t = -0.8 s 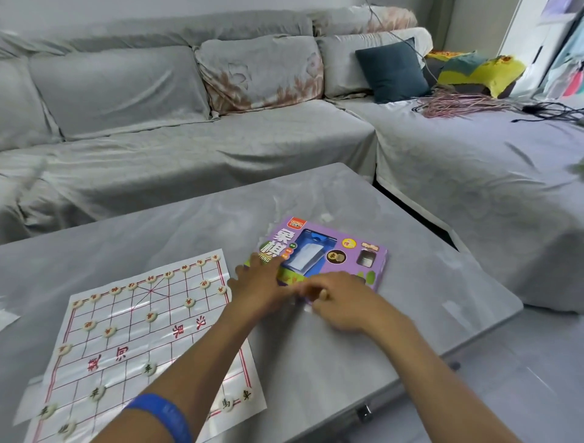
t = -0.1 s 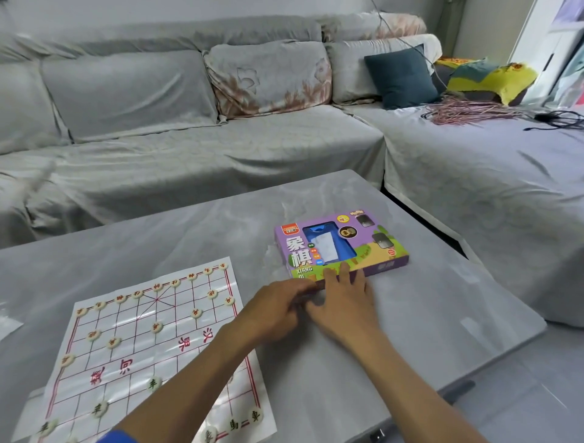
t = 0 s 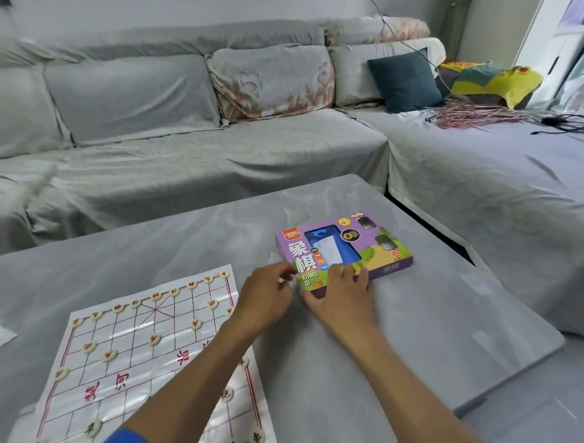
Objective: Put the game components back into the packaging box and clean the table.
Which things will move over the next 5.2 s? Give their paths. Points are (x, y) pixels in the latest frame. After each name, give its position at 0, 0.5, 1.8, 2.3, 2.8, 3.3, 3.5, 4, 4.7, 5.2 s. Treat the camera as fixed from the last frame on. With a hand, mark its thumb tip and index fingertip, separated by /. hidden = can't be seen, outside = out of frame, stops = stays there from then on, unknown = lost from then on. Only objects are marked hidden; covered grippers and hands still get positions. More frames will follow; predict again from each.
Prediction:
purple xiangqi game box: (344, 248) (336, 206) (274, 205) (274, 205) (274, 205) (274, 205) (274, 205) (274, 205) hidden hidden
white paper tissue: (6, 336) (6, 336) (6, 336) (6, 336) (6, 336) (6, 336) (6, 336) (6, 336) outside outside
left hand: (289, 278)/(297, 266) (285, 277)/(287, 244) (236, 267)/(236, 233) outside outside outside outside outside outside outside
right hand: (302, 287)/(335, 264) (309, 231)/(330, 214) (278, 254)/(292, 241) outside outside outside outside outside outside outside

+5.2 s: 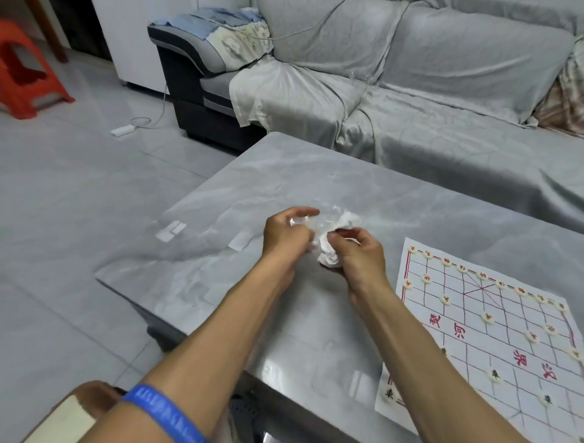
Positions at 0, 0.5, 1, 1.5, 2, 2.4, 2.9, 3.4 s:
clear plastic wrapper: (318, 227) (264, 214) (148, 399) (138, 422) outside outside hidden hidden
white paper tissue: (335, 242) (278, 235) (161, 395) (142, 415) outside (145, 436) outside hidden
left hand: (307, 241)/(321, 212) (235, 261)/(227, 221) outside outside outside outside outside outside
right hand: (329, 236)/(334, 233) (240, 266)/(226, 265) outside outside outside outside outside outside

